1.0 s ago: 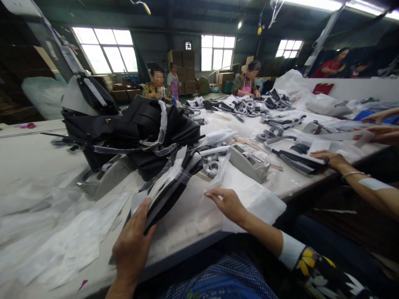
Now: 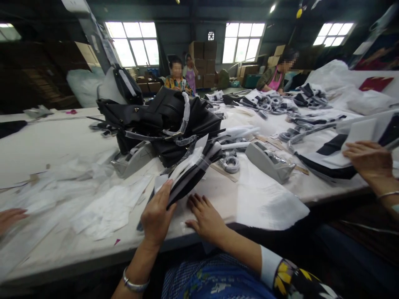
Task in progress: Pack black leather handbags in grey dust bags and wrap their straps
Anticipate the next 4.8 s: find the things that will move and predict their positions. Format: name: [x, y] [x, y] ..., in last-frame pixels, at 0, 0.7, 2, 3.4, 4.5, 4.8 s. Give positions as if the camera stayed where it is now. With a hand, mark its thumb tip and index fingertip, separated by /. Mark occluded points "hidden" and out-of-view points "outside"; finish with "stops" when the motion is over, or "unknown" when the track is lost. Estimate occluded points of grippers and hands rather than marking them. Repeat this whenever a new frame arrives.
black handbag with wrapped handle: [186, 176] [201, 198] [199, 196] [197, 200] [206, 195] [206, 196]
white tissue strip: [205, 211] [204, 243] stops
left hand: [171, 199]/[171, 180] [192, 223]/[204, 212] [188, 223]/[196, 211] stops
right hand: [184, 218]/[186, 199] [200, 182]/[197, 183] [191, 208]/[182, 213] [184, 195]/[181, 192] [205, 222]/[191, 205] [218, 247]/[204, 247]

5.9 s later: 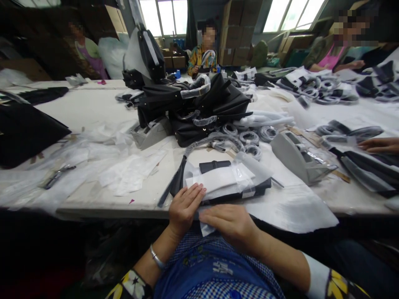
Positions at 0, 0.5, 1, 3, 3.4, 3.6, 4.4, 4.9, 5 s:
black handbag with wrapped handle: [218, 179] [213, 177] [211, 179] [216, 179] [210, 178] [208, 181] [209, 180] stops
white tissue strip: [206, 223] [201, 191] [199, 180] [196, 181] [198, 187] [195, 190] [193, 185] [194, 182] [194, 181]
left hand: [197, 200]/[206, 191] [192, 201]/[196, 192] [191, 200]/[199, 187] [192, 199]/[198, 185] [189, 200]/[197, 186] [189, 200]/[193, 187] [189, 198]/[198, 188] stops
right hand: [212, 223]/[199, 221] [200, 182]/[199, 183] [197, 178]/[200, 173] [326, 184]/[317, 182] [210, 189]/[211, 193] [200, 187]/[202, 187] [190, 180]/[196, 175] [195, 170]/[190, 169] [197, 167]/[189, 168]

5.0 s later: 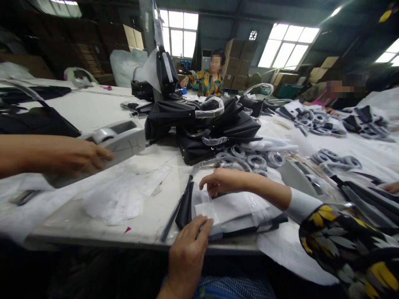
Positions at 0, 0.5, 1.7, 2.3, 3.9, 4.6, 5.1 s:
black handbag with wrapped handle: [228, 210] [223, 212] [222, 212] [226, 210] [255, 249] [245, 287] [257, 296]
coiled strap in plastic wrap: hidden hidden hidden hidden [329, 188] [284, 190] [290, 192]
left hand: [201, 231]/[212, 220] [201, 231]/[210, 219] [200, 234]/[212, 220] [193, 192]/[187, 186] [252, 183]/[244, 196] [272, 193]/[245, 182] [280, 201]/[244, 186]
right hand: [210, 193]/[200, 192] [204, 198]/[199, 188] [199, 182]/[202, 187] [256, 184]/[257, 177] [344, 200]/[312, 185] [281, 201]/[247, 186] [298, 192]/[258, 183]

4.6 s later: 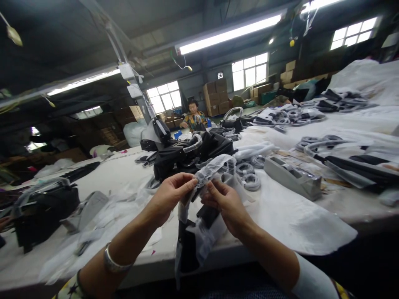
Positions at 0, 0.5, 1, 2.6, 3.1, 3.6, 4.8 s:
black handbag with wrapped handle: [203, 228] [204, 226] [210, 219] hidden [208, 196] [203, 204] [211, 197]
coiled strap in plastic wrap: [215, 179] [212, 178] [214, 174] hidden [196, 175] [198, 172] [207, 172]
beige paper strip: hidden hidden [243, 193] [243, 193] [236, 188] [235, 184] [197, 169]
right hand: [208, 183]/[202, 183] [204, 176]/[201, 179] [205, 178]/[205, 184] [264, 161]/[263, 162] [239, 194]/[240, 190] [242, 189]/[242, 189] [209, 178]/[206, 179]

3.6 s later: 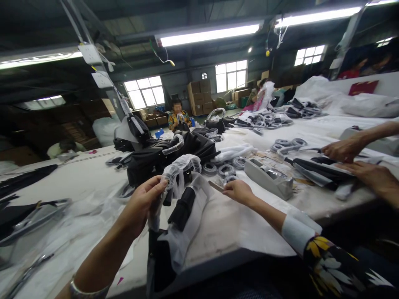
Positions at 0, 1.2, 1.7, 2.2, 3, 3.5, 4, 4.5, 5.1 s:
black handbag with wrapped handle: [180, 220] [190, 210] [197, 204] [189, 213] [172, 237] [175, 243] [174, 244] [177, 239] [186, 241]
coiled strap in plastic wrap: [175, 181] [185, 180] [189, 178] [182, 181] [184, 182] [183, 178] stops
beige paper strip: [217, 187] [172, 178] [177, 176] [166, 178] [195, 195] [182, 187] [179, 188] [175, 188] [175, 188]
left hand: [169, 180]/[173, 178] [179, 186]/[181, 185] unknown
right hand: [223, 193]/[223, 193] [187, 190]/[184, 189] [181, 188]/[182, 187] [183, 192]/[190, 196] [196, 191]/[188, 198] [186, 188]/[181, 188] [187, 188]/[180, 189] [180, 191]/[176, 188] [182, 193]/[176, 189]

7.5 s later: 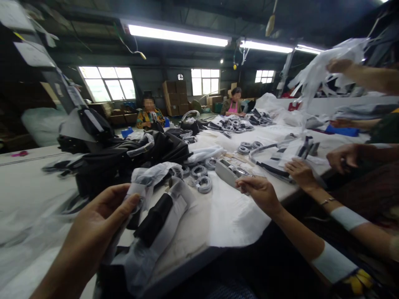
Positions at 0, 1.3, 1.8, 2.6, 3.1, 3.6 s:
black handbag with wrapped handle: [153, 228] [169, 229] [164, 220] [139, 251] [128, 256] [153, 231]
coiled strap in plastic wrap: [142, 184] [139, 187] [145, 188] [149, 186] [142, 188] [146, 175]
beige paper strip: [135, 192] [150, 202] [145, 202] [145, 199] [135, 196] [148, 180]
right hand: [239, 183]/[237, 182] [158, 205]/[155, 208] [146, 212]/[147, 201] [143, 201]/[139, 188] [134, 192]/[134, 183] [147, 170]/[149, 168]

